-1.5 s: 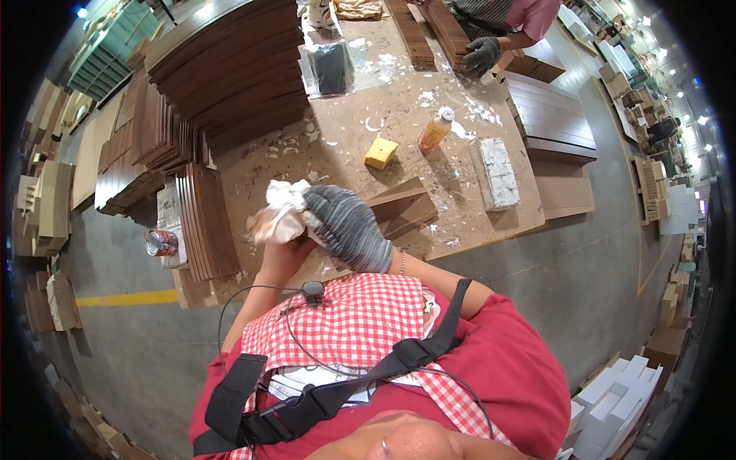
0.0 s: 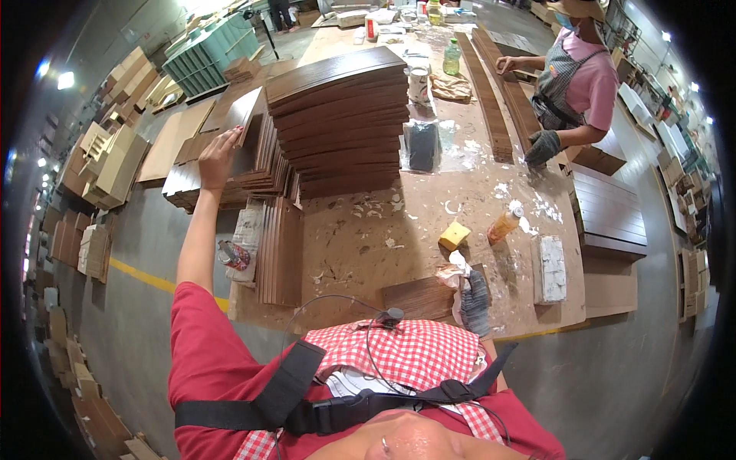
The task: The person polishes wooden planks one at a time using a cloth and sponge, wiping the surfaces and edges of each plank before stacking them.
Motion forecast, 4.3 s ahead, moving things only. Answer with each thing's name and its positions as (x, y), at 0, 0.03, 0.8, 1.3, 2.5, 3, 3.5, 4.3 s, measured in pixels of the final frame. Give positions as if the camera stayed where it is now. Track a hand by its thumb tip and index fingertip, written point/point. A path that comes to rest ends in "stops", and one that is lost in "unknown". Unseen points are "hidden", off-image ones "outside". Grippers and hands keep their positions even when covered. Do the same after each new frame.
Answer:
stained white cloth: (455, 274) (456, 274) (458, 274) (513, 288) (478, 263) (496, 281) (425, 300) (411, 297)
short brown wooden plank: (238, 115) (241, 113) (251, 125) (250, 137) stops
left hand: (236, 144)/(240, 128) (237, 144)/(243, 128) (234, 167)/(252, 137) (298, 261)/(315, 242) (337, 327)/(348, 317) (352, 315)/(362, 304) (397, 317)/(407, 304) (398, 313)/(406, 302)
right hand: (463, 285)/(465, 275) (464, 285)/(466, 275) (466, 288)/(470, 277) (522, 285)/(528, 276) (488, 274)/(489, 266) (506, 283)/(505, 277) (437, 305)/(428, 293) (421, 305)/(415, 289)

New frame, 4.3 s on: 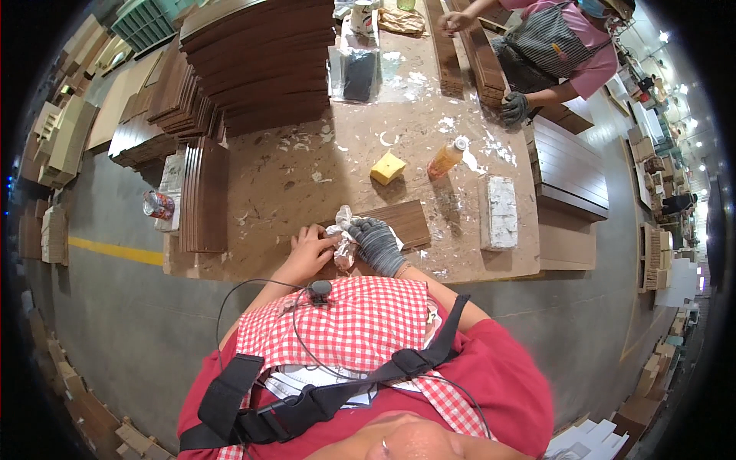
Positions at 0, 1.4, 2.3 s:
stained white cloth: (344, 235) (361, 219) (360, 228)
left hand: (329, 252)/(338, 240) (345, 235)/(351, 228) (339, 228)/(338, 217)

